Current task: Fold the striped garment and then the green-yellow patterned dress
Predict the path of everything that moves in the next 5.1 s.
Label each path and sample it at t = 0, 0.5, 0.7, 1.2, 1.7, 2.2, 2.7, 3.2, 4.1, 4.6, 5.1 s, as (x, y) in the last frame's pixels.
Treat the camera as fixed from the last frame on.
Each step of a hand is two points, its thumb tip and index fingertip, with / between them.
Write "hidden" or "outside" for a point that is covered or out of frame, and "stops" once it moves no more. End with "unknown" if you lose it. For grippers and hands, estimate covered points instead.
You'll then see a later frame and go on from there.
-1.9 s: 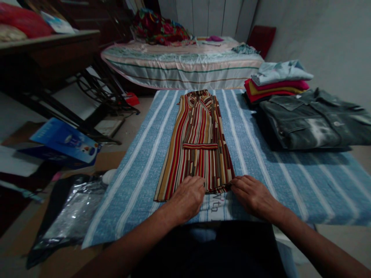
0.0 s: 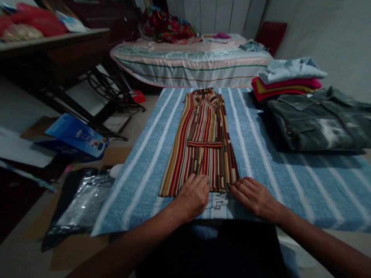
red, tan and brown striped garment: (202, 140) (203, 142) (203, 143) (202, 144) (201, 145) (201, 145) (202, 143) (202, 143) (200, 145) stops
left hand: (208, 194)/(209, 188) (210, 196)/(210, 191) (210, 197)/(211, 191) (210, 198)/(211, 193) (206, 201)/(210, 186) (202, 204)/(204, 192) (194, 192)/(198, 194) (187, 186)/(192, 188) (170, 199)/(172, 191) (165, 201)/(164, 193) (163, 201)/(162, 192)
right hand: (238, 195)/(229, 191) (242, 197)/(233, 195) (241, 199)/(232, 196) (242, 202)/(231, 198) (215, 194)/(204, 186) (210, 193)/(200, 184) (210, 194)/(200, 185) (210, 195)/(200, 185) (208, 198)/(204, 192) (207, 198)/(202, 188) (208, 195)/(203, 193)

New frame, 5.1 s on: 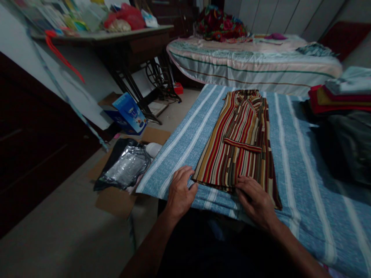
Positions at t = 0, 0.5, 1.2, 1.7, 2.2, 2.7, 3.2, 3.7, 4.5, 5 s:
right hand: (239, 191)/(234, 188) (241, 194)/(236, 191) (240, 188)/(234, 178) (244, 178)/(235, 181) (242, 177)/(238, 180) (240, 181)/(234, 182) (239, 153)/(236, 154) (236, 149)/(235, 151) (239, 149)/(238, 151) (239, 152)/(240, 154)

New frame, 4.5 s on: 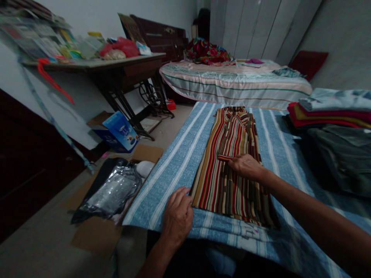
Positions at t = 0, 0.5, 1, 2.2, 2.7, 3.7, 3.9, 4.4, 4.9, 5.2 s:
left hand: (186, 203)/(193, 203) (187, 203)/(193, 204) (187, 203)/(193, 203) (226, 182)/(227, 170) (226, 183)/(228, 169) (222, 205)/(226, 199) (219, 212)/(226, 204) (214, 212)/(227, 204) (214, 209)/(228, 204) (214, 207)/(227, 203)
right hand: (234, 165)/(233, 167) (235, 168)/(235, 170) (231, 172)/(233, 174) (235, 205)/(228, 199) (233, 177)/(228, 170) (237, 218)/(227, 205) (229, 215)/(224, 205) (231, 209)/(225, 205) (237, 204)/(229, 206) (235, 205)/(229, 207)

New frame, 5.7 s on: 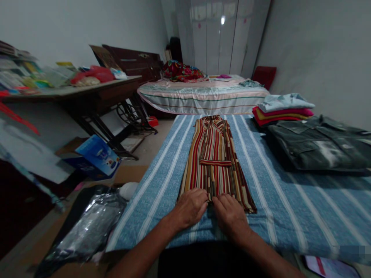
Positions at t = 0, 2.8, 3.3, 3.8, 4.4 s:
red, tan and brown striped garment: (214, 160) (208, 135) (209, 143) (209, 142) (209, 139)
right hand: (216, 206)/(212, 200) (202, 106)/(202, 109) (207, 118)/(208, 120) stops

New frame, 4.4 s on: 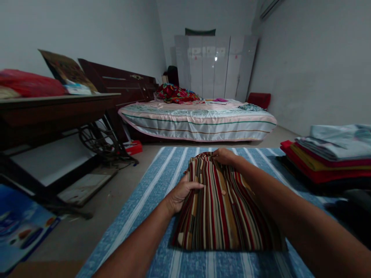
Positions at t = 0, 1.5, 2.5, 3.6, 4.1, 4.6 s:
red, tan and brown striped garment: (221, 201) (222, 199) (219, 193) (222, 195) (230, 190) hidden
left hand: (205, 189)/(204, 170) (213, 178)/(209, 170) (225, 186)/(221, 175) (189, 258)/(208, 224) unknown
right hand: (215, 159)/(213, 161) (217, 157)/(218, 156) (223, 223)/(223, 191) (248, 235)/(236, 217) (268, 197)/(263, 203) unknown

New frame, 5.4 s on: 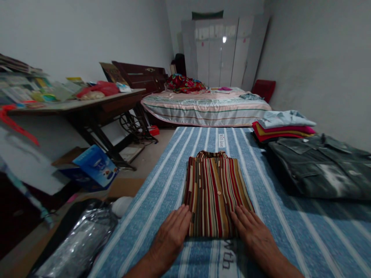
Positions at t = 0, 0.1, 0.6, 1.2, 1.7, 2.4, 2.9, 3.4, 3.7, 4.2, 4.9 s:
red, tan and brown striped garment: (215, 194) (216, 194) (214, 194) (214, 194) (214, 194) (213, 189) (211, 173) (213, 169) (214, 169) (214, 169) (212, 165)
left hand: (179, 227)/(192, 214) (176, 228)/(190, 214) (170, 234)/(188, 218) (231, 195)/(235, 186) (237, 198)/(241, 191) (219, 183)/(224, 185) (197, 163)/(204, 175) (197, 169)/(198, 166) (196, 167)/(197, 165) (193, 166)/(194, 166) (211, 179)/(218, 169)
right hand: (241, 227)/(231, 214) (241, 227)/(231, 214) (242, 228)/(231, 215) (241, 226)/(230, 215) (236, 223)/(229, 214) (239, 216)/(232, 218) (229, 175)/(235, 178) (220, 157)/(222, 158) (221, 154)/(226, 157) (229, 155)/(231, 155) (229, 179)/(220, 170)

